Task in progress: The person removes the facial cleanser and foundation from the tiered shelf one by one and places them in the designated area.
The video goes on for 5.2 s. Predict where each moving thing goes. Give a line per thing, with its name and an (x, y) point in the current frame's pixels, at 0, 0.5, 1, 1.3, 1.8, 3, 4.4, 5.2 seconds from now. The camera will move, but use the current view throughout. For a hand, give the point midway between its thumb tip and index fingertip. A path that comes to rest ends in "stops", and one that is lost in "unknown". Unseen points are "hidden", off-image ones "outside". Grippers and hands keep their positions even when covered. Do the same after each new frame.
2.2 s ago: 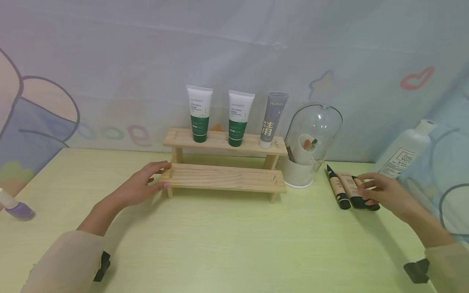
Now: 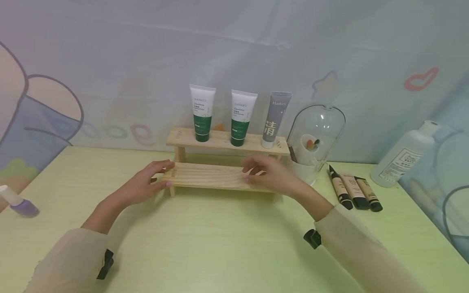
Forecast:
white and green cleanser tube: (202, 113) (202, 113) (202, 113) (202, 113) (202, 113) (202, 113) (203, 114) (211, 125)
right hand: (240, 171) (222, 157) (214, 143) (210, 139) (207, 133) (206, 117) (206, 113) (214, 120)

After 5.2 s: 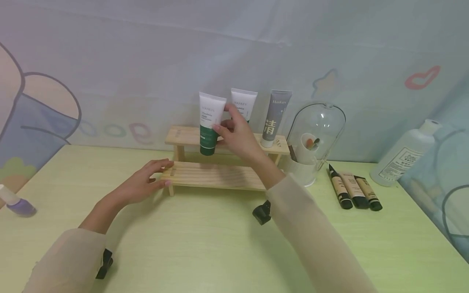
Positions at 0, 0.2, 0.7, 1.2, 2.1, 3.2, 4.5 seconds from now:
white and green cleanser tube: (210, 124) (212, 129) (216, 143) (225, 158) (247, 184) (282, 199) (349, 227)
right hand: (214, 119) (216, 123) (220, 134) (226, 149) (247, 170) (280, 184) (343, 207)

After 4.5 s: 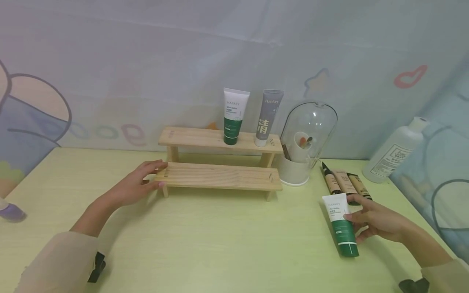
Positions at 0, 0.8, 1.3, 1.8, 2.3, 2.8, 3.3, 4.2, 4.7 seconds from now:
white and green cleanser tube: (341, 224) (352, 232) stops
right hand: (336, 204) (343, 214) (344, 216) (351, 217) (354, 214) (350, 207) (333, 202) (300, 193) (284, 181)

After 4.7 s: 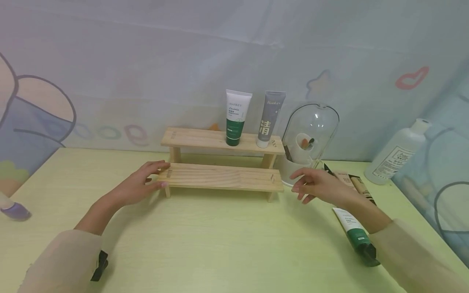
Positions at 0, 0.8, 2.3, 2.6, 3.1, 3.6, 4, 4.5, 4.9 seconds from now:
white and green cleanser tube: (236, 118) (236, 118) (236, 118) (235, 118) (236, 118) (236, 118) (238, 121) (242, 127) (243, 135)
right hand: (286, 182) (270, 170) (238, 133) (236, 130) (234, 126) (234, 127) (235, 130) (240, 133) (241, 140)

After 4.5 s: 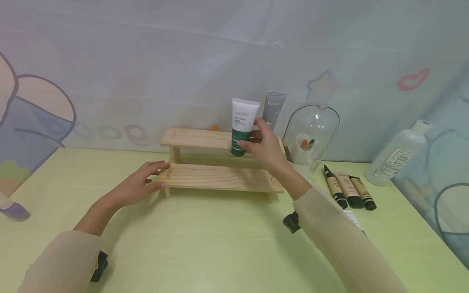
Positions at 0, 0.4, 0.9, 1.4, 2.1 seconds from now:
white and green cleanser tube: (242, 127) (243, 135) (247, 147) (256, 166) (278, 181)
right hand: (240, 133) (241, 141) (244, 152) (255, 168) (274, 179)

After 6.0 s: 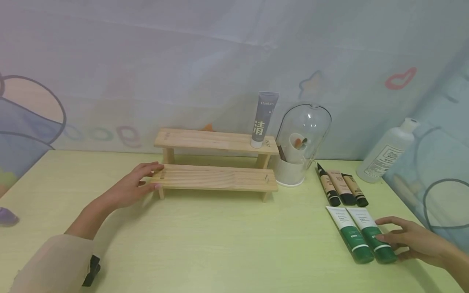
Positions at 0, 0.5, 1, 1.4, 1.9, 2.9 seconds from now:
right hand: (364, 225) (368, 226) (370, 218) (363, 212) (346, 205) unknown

